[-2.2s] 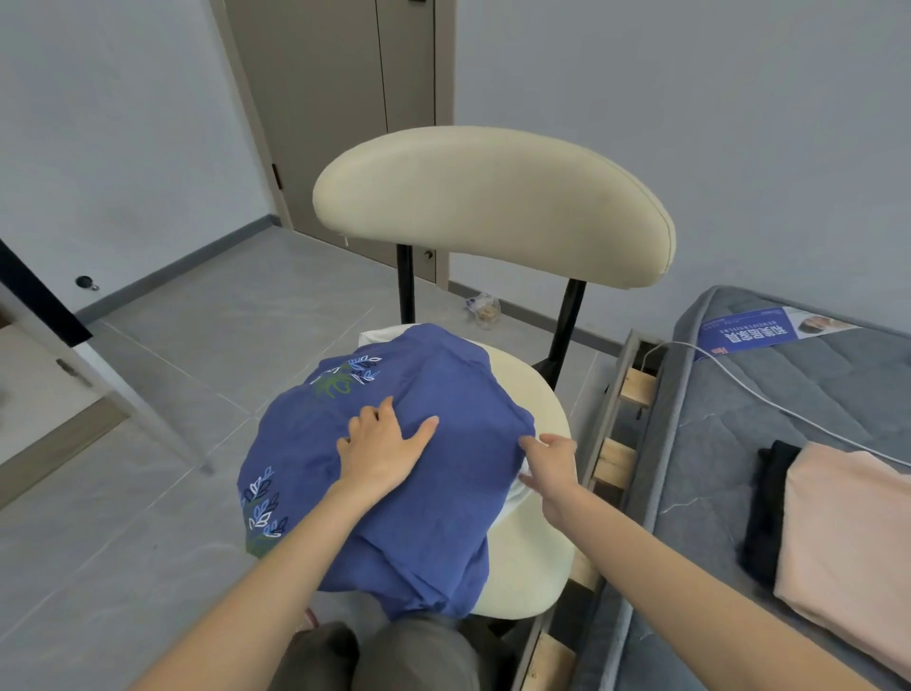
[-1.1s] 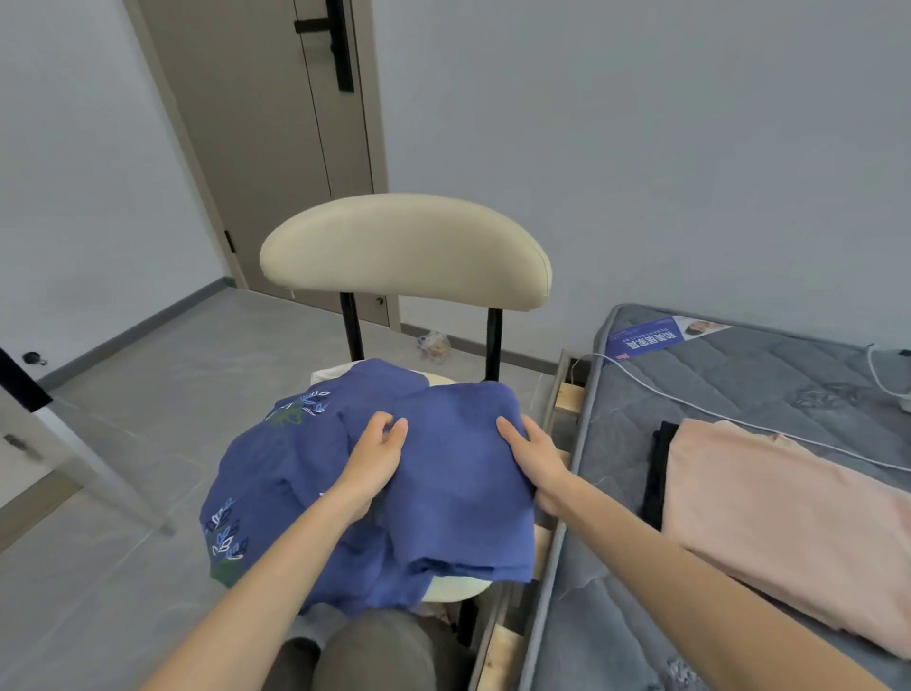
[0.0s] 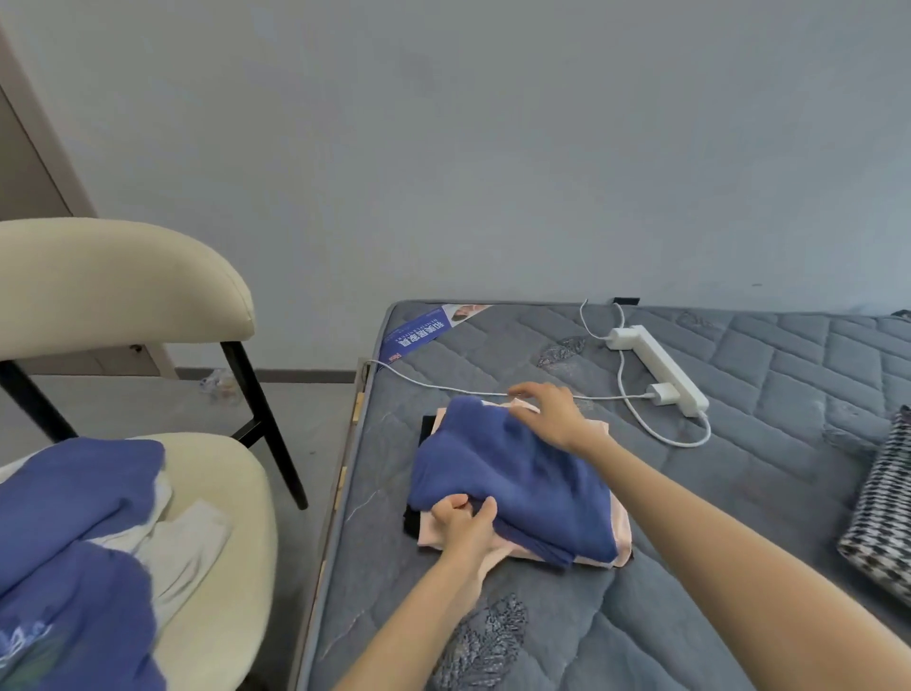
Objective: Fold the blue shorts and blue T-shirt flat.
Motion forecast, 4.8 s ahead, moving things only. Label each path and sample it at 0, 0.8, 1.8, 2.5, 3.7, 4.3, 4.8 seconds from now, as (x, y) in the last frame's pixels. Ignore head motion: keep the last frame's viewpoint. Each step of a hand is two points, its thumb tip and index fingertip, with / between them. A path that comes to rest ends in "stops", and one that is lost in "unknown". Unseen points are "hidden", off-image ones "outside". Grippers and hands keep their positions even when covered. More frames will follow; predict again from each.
left hand: (491, 500)/(479, 494) (464, 484)/(435, 466) (451, 507)/(422, 488) (501, 461)/(496, 421) (381, 468)/(386, 437) outside outside
right hand: (513, 411)/(508, 396) (561, 463)/(587, 442) (602, 476)/(628, 446) (538, 466)/(538, 430) (514, 428)/(507, 408) (146, 568)/(136, 543) outside

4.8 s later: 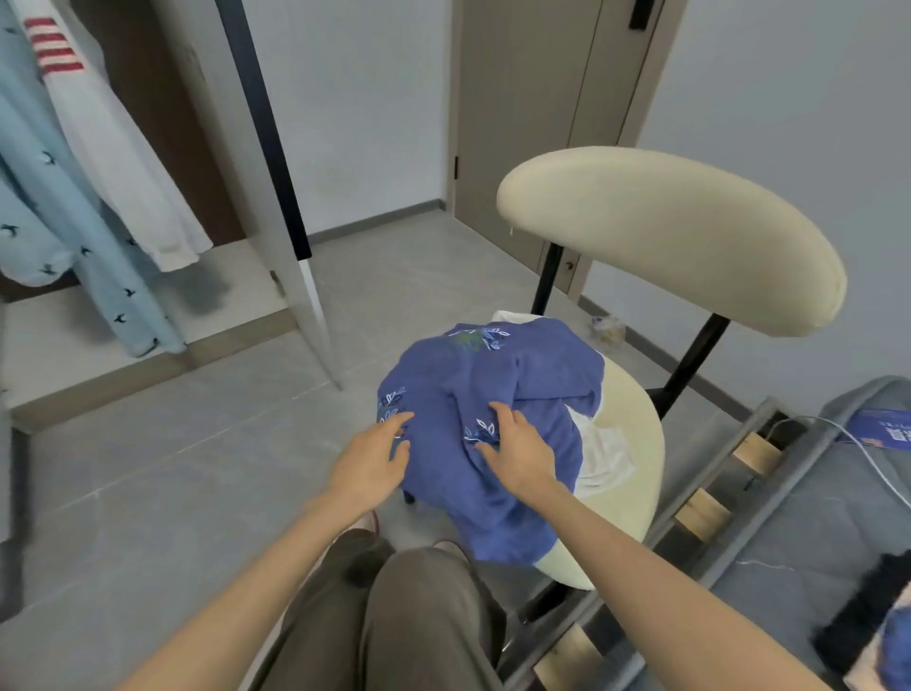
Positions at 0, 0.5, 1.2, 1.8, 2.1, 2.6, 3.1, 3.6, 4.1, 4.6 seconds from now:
blue embroidered T-shirt: (477, 420) (478, 420) (537, 383) (428, 428) (413, 389) (464, 448) (427, 433) (407, 442) (453, 480) (446, 459)
left hand: (405, 437)/(409, 405) (416, 420)/(419, 376) (499, 377)/(501, 337) (364, 250)/(373, 253) (300, 231)/(311, 231) (365, 352)/(370, 283) (273, 237)/(268, 270) (238, 301)/(202, 250) (372, 487)/(376, 469) (367, 421)/(354, 402)
right hand: (482, 437)/(493, 404) (521, 372)/(506, 374) (613, 180)/(579, 179) (463, 314)/(443, 327) (449, 343)/(428, 351) (410, 207)/(399, 245) (382, 344)/(416, 305) (408, 285)/(411, 294) (341, 324)/(374, 322) (384, 313)/(407, 313)

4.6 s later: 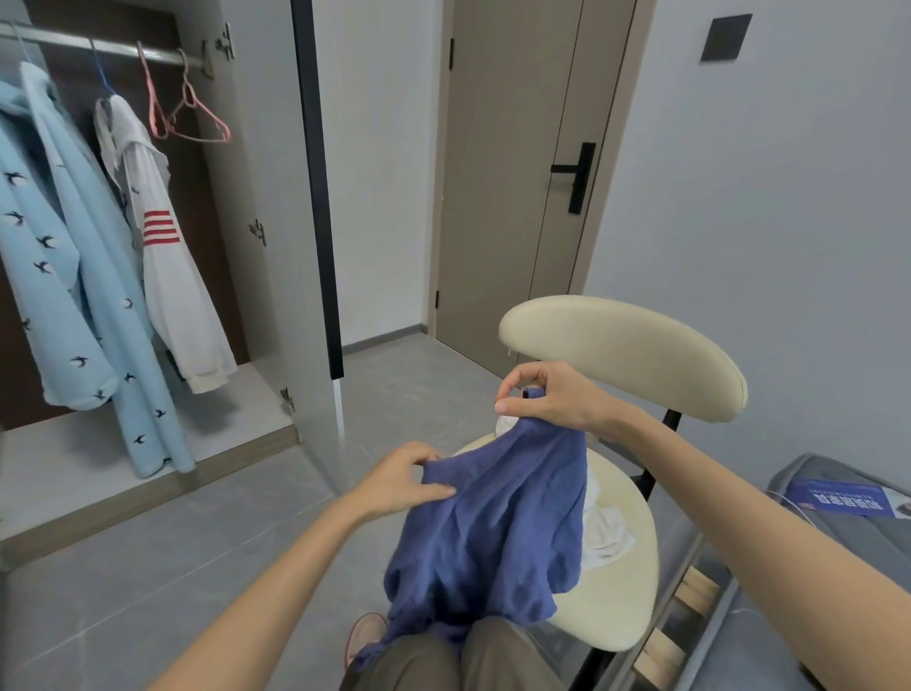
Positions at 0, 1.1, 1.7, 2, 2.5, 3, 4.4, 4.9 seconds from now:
blue embroidered T-shirt: (491, 534) (387, 518) (345, 530) (332, 530) (331, 434) (375, 346) (705, 617) outside
left hand: (456, 489)/(444, 476) (309, 431)/(279, 433) (249, 421)/(228, 442) (238, 403)/(231, 403) (236, 307)/(225, 302) (339, 236)/(331, 232) outside outside
right hand: (491, 407)/(502, 407) (493, 413)/(503, 413) (479, 398)/(487, 407) (460, 388)/(461, 396) (422, 303)/(411, 307) (509, 240)/(498, 248) outside outside

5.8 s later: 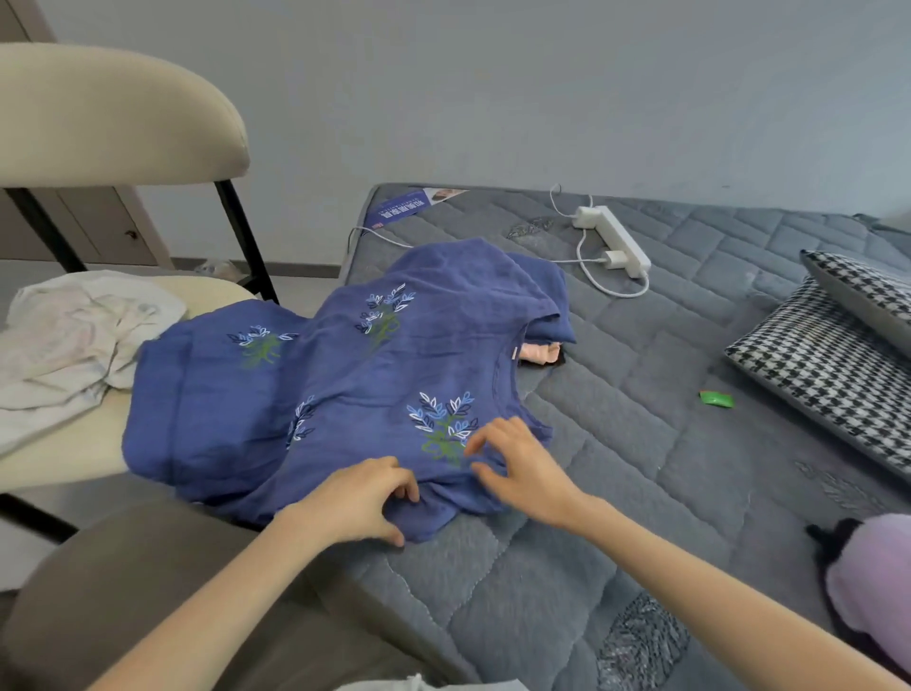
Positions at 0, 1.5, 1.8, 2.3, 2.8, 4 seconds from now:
blue embroidered T-shirt: (356, 392) (344, 402) (342, 400) (345, 397) (350, 381) (361, 371)
left hand: (405, 537)/(417, 495) (299, 490)/(306, 487) (327, 498)/(328, 488) (315, 487)/(318, 480) (354, 419)/(345, 426) (373, 400)/(362, 386)
right hand: (478, 463)/(471, 454) (453, 482)/(453, 490) (454, 517)/(406, 483) (427, 489)/(431, 491) (474, 412)/(478, 400) (485, 414)/(493, 411)

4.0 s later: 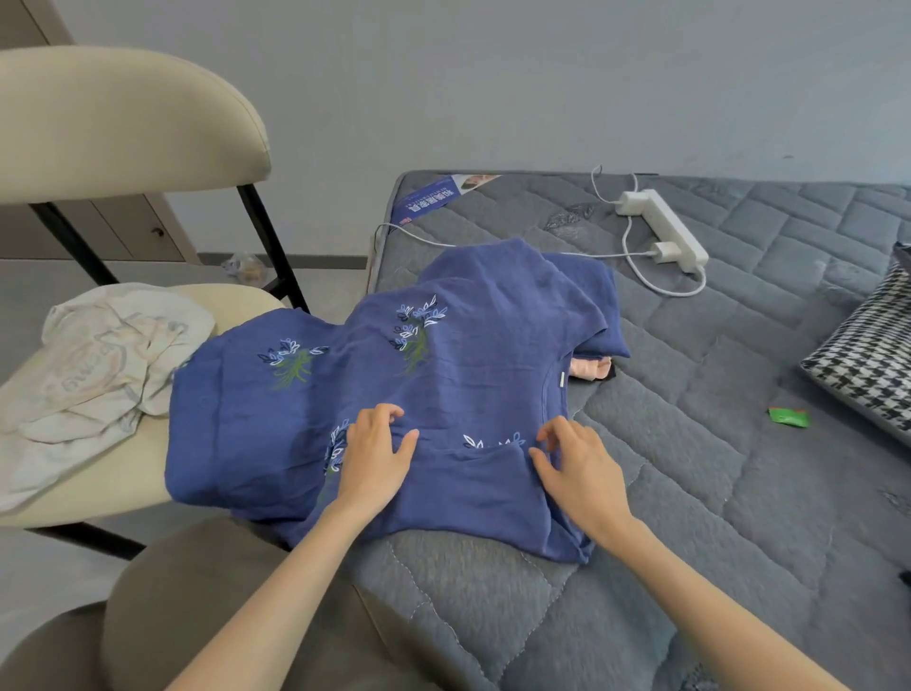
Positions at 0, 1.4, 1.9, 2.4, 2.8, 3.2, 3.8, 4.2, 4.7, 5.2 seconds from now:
blue embroidered T-shirt: (399, 399) (395, 385) (384, 391) (395, 398) (389, 403) (392, 387) (398, 385) (393, 389) (387, 400) (385, 414)
left hand: (413, 430)/(400, 412) (415, 367)/(420, 346) (398, 330)/(405, 327) (414, 330)/(414, 328) (399, 312)/(395, 324) (411, 293)/(410, 309) (414, 309)/(400, 289) (440, 312)/(439, 289) (531, 424)/(516, 411) (545, 561)/(531, 485)
right hand: (534, 446)/(543, 444) (478, 230)/(468, 226) (502, 291)/(489, 299) (514, 358)/(509, 366) (503, 288)/(496, 323) (520, 317)/(520, 308) (550, 290)/(566, 282) (576, 296)/(591, 286) (564, 304)/(571, 308) (563, 288)/(596, 312)

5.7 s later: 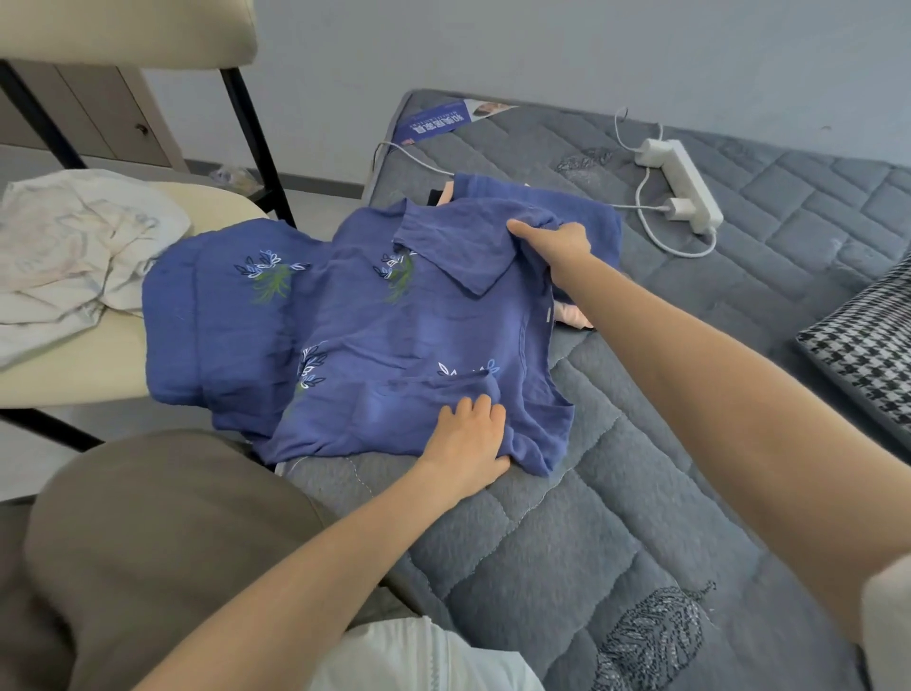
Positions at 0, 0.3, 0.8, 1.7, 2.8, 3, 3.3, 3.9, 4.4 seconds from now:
blue embroidered T-shirt: (363, 335) (361, 335) (371, 314) (528, 365) (449, 363) (450, 363) (446, 366) (446, 370) (451, 377)
left hand: (508, 441)/(491, 414) (492, 429)/(486, 415) (519, 393)/(526, 368) (695, 469)/(705, 467) (518, 444)/(460, 387) (470, 410)/(454, 419) (425, 417)/(437, 425) (430, 449)/(443, 451) (432, 472)/(430, 485)
right hand: (508, 218)/(537, 233) (513, 214)/(533, 230) (566, 164)/(557, 168) (798, 243)/(783, 249) (545, 229)/(540, 221) (559, 266)/(546, 261) (539, 388)/(552, 385) (578, 492)/(577, 454) (602, 543)/(591, 509)

